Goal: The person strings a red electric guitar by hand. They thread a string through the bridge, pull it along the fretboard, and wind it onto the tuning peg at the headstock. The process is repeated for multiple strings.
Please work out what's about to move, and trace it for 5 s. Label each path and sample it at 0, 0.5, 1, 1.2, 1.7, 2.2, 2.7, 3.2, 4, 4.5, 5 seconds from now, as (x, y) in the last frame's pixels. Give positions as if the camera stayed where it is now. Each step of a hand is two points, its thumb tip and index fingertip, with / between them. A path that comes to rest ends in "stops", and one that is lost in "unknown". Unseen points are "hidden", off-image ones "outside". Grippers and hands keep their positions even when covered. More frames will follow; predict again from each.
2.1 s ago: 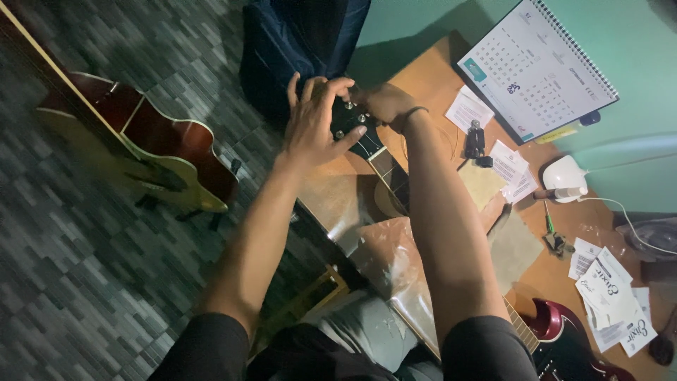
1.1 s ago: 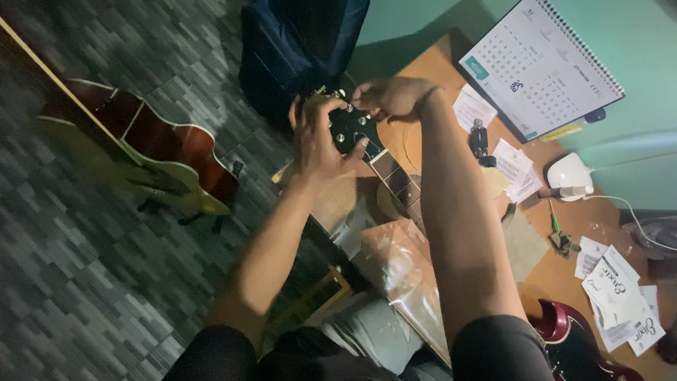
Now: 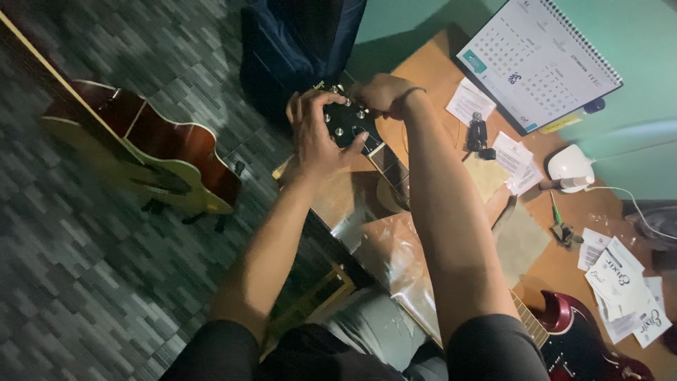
thin metal guitar string: (397, 164) (398, 164) (401, 168) (398, 168) (447, 222) (475, 259) (479, 264) (477, 261) (479, 269) (479, 258) hidden
left hand: (368, 135)/(338, 99) (368, 132)/(337, 97) (367, 133)/(357, 107) (368, 132)/(357, 107) (371, 140)/(366, 117) (369, 146)/(358, 113) (363, 115)/(355, 95) (454, 235)/(452, 214) (469, 215)/(463, 193) (524, 377)/(547, 355) outside
right hand: (355, 95)/(365, 112) (342, 86)/(365, 102) (353, 99)/(352, 105) (356, 98)/(348, 101) (475, 263)/(472, 260) (511, 314)/(511, 313) (519, 319)/(519, 317) (538, 314)/(537, 318) (550, 340)/(553, 337) outside outside

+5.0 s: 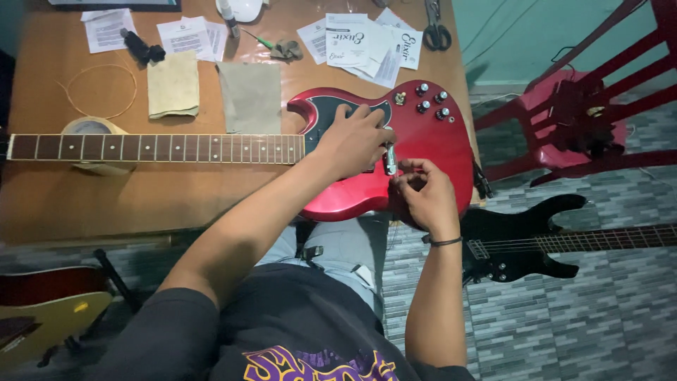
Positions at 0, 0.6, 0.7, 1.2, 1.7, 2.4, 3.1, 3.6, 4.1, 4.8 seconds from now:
thin metal guitar string: (390, 201) (395, 188) (395, 188) (397, 188) (399, 190) (414, 192) (480, 156) (427, 195) (370, 209) (460, 253)
left hand: (382, 151)/(387, 141) (380, 147)/(389, 136) (379, 147)/(388, 136) (391, 143)/(394, 141) (384, 139)/(389, 138) (395, 154)/(397, 146) (401, 163)/(407, 153) (403, 137)/(371, 150) (315, 158)/(274, 177) (345, 229)/(282, 205)
right hand: (397, 183)/(399, 166) (399, 161)/(399, 164) (399, 159)/(401, 162) (408, 158)/(405, 169) (400, 157)/(398, 163) (406, 160)/(403, 169) (524, 206)/(507, 194) (426, 277)/(400, 268) (386, 170)/(399, 190) (593, 291)/(575, 317)

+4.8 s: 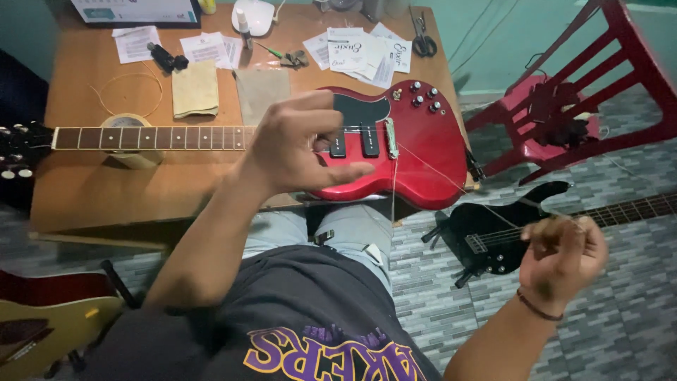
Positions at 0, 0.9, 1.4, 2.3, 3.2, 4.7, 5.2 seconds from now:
thin metal guitar string: (465, 192) (456, 170) (453, 171) (464, 145) (403, 186) (208, 136) (194, 131)
left hand: (371, 169)/(318, 152) (371, 244)/(324, 212) (363, 227)/(321, 203) (380, 202)/(338, 189) (314, 197)/(287, 182) outside outside
right hand: (578, 220)/(566, 251) (386, 201)/(392, 178) (370, 188)/(378, 180) (402, 156)/(408, 160) (407, 264)/(418, 269) unknown

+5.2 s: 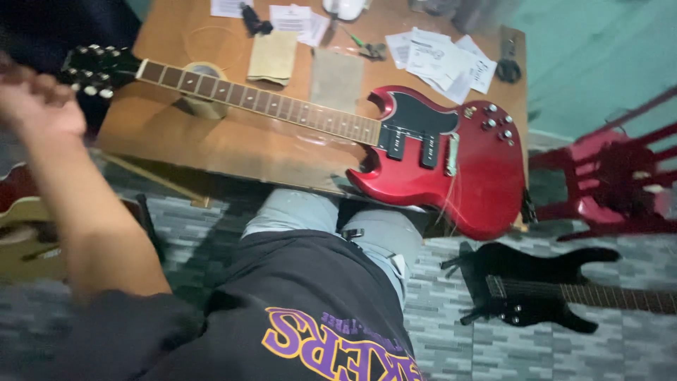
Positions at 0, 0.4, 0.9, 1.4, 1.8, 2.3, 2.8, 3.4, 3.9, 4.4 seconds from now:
thin metal guitar string: (259, 97) (255, 94) (207, 85) (179, 89) (159, 88) (197, 85) (246, 95) stops
left hand: (3, 63)/(11, 65) outside/(19, 32) (23, 50)/(32, 45) (52, 51)/(57, 52) (42, 52)/(49, 46) (61, 48)/(55, 45) (91, 62)/(84, 60) stops

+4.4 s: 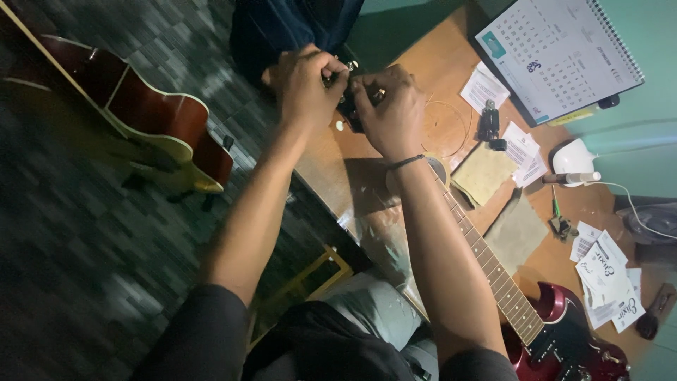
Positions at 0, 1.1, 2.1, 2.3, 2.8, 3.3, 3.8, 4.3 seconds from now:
thin metal guitar string: (475, 233) (475, 233) (473, 232) (474, 235) (491, 257) (499, 266) (503, 273) (472, 234)
left hand: (345, 74)/(341, 73) (350, 66)/(344, 68) (346, 55)/(342, 55) (346, 52)/(340, 52) (349, 50)/(342, 50) (344, 73)/(333, 58) (348, 112)/(330, 78) (341, 111)/(329, 81)
right hand: (358, 84)/(356, 85) (362, 84)/(359, 79) (361, 81)/(350, 75) (360, 76)/(352, 74) (352, 63)/(350, 68) (346, 59)/(346, 63) (351, 54)/(353, 64) (492, 186)/(497, 174)

